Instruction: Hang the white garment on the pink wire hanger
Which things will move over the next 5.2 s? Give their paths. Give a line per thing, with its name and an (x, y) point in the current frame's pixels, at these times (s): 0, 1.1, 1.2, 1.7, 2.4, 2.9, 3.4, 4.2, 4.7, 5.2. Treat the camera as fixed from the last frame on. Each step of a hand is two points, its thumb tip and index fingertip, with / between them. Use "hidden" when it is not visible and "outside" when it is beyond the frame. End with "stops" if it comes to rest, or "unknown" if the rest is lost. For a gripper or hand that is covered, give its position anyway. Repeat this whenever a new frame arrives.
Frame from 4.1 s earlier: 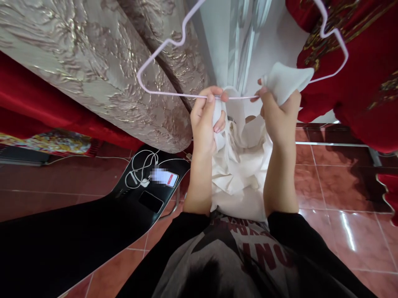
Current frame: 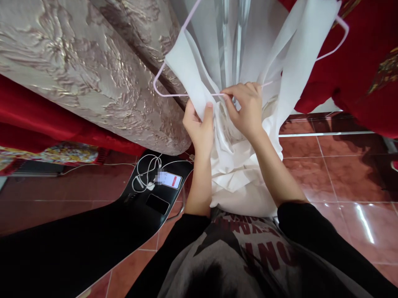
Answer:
pink wire hanger: (246, 89) (245, 90) (248, 90) (237, 90) (239, 91) (241, 91) (241, 90) (250, 89) (255, 88) (255, 86)
white garment: (239, 161) (233, 158) (233, 158) (236, 161) (239, 161) (238, 160) (242, 159) (244, 160) (249, 156) (239, 163)
left hand: (210, 102)/(207, 100) (130, 51)/(128, 36) (123, 83)/(126, 75) (186, 92)/(200, 93) (191, 94)/(197, 95) (190, 92)/(197, 97) (189, 91)/(197, 97) (189, 90)/(199, 97) (195, 91)/(202, 98) (196, 91)/(204, 98)
right hand: (221, 97)/(220, 99) (227, 96)/(223, 98) (227, 95)/(223, 97) (238, 92)/(232, 86) (283, 92)/(281, 99) (284, 74)/(276, 83) (288, 70)/(296, 79) (322, 48)/(312, 67) outside (274, 75)/(267, 73)

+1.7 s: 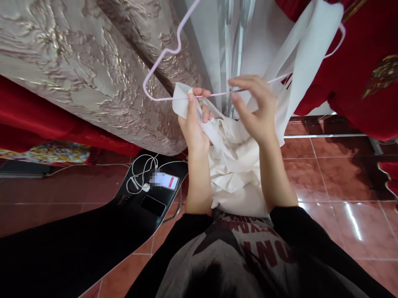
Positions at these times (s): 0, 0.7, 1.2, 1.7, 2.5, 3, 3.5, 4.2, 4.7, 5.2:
pink wire hanger: (239, 90) (241, 91) (244, 92) (243, 91) (252, 90) (257, 89) (257, 87) (257, 91) (267, 88) (261, 91)
white garment: (236, 161) (239, 161) (239, 160) (242, 160) (245, 160) (249, 157) (239, 163) (234, 165) (236, 160) (234, 161)
left hand: (188, 91)/(201, 92) (193, 93)/(198, 94) (192, 91)/(199, 96) (191, 90)/(199, 97) (191, 89)/(201, 97) (196, 90)/(203, 97) (198, 90)/(206, 97) (152, 89)/(149, 89) (163, 66)/(146, 64) unknown
right hand: (241, 93)/(234, 86) (283, 94)/(281, 101) (285, 76)/(277, 85) (289, 72)/(296, 82) (322, 52)/(312, 71) outside (276, 77)/(269, 75) (255, 85)/(255, 85) (259, 86)/(259, 86) (258, 86)/(259, 88)

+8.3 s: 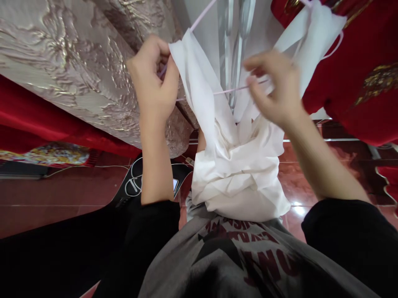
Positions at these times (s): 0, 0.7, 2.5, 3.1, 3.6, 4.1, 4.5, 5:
pink wire hanger: (246, 87) (249, 99) (237, 99) (237, 99) (239, 99) (247, 98) (249, 96) (255, 101)
white garment: (238, 161) (235, 166) (238, 164) (240, 163) (241, 163) (246, 162) (238, 167) (231, 167)
right hand: (245, 83)/(243, 75) (229, 103)/(223, 103) (268, 109)/(274, 97) (285, 91)/(286, 99) (286, 87)/(282, 99) outside unknown

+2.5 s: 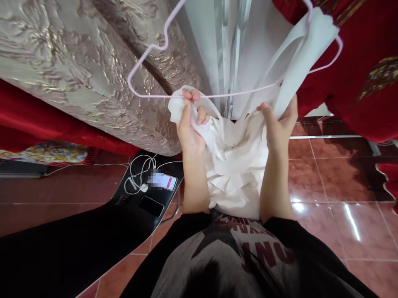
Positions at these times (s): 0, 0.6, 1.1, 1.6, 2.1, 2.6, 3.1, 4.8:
pink wire hanger: (235, 94) (235, 94) (237, 94) (245, 93) (247, 91) (254, 96) (254, 97) (249, 83)
white garment: (236, 161) (238, 161) (239, 161) (245, 160) (236, 165) (228, 165) (230, 165) (234, 161)
left hand: (188, 98)/(191, 101) (189, 96)/(191, 101) (189, 95)/(190, 101) (194, 98)/(195, 102) (200, 99)/(202, 103) (169, 117)/(168, 115) unknown
right hand: (267, 105)/(273, 92) (285, 85)/(286, 94) (287, 81)/(282, 94) outside unknown

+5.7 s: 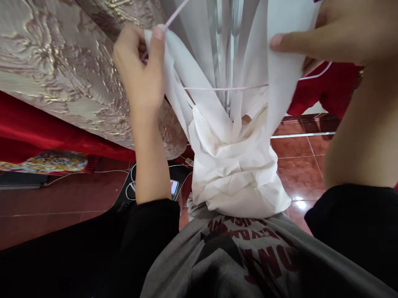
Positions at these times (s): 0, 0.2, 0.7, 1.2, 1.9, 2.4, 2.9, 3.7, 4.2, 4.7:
pink wire hanger: (236, 88) (234, 85) (237, 89) (236, 103) (233, 102) (237, 97) (226, 101) (226, 98) stops
white garment: (235, 157) (235, 158) (230, 162) (235, 165) (232, 166) (230, 163) (231, 165) (238, 164) stops
left hand: (160, 35)/(158, 60) (171, 49)/(168, 63) (178, 80)/(163, 63) (189, 103)/(152, 101) (200, 102)/(188, 102) (132, 64)/(102, 26) (177, 100)/(175, 94) (191, 94)/(198, 101) stops

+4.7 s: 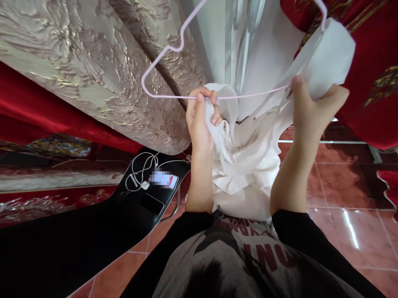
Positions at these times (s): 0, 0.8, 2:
pink wire hanger: (243, 96) (238, 98) (283, 83)
left hand: (206, 88)/(209, 98) (186, 90)/(196, 101) (166, 79)/(150, 55)
right hand: (295, 81)/(300, 101) (393, 10)/outside (278, 78)/(299, 86)

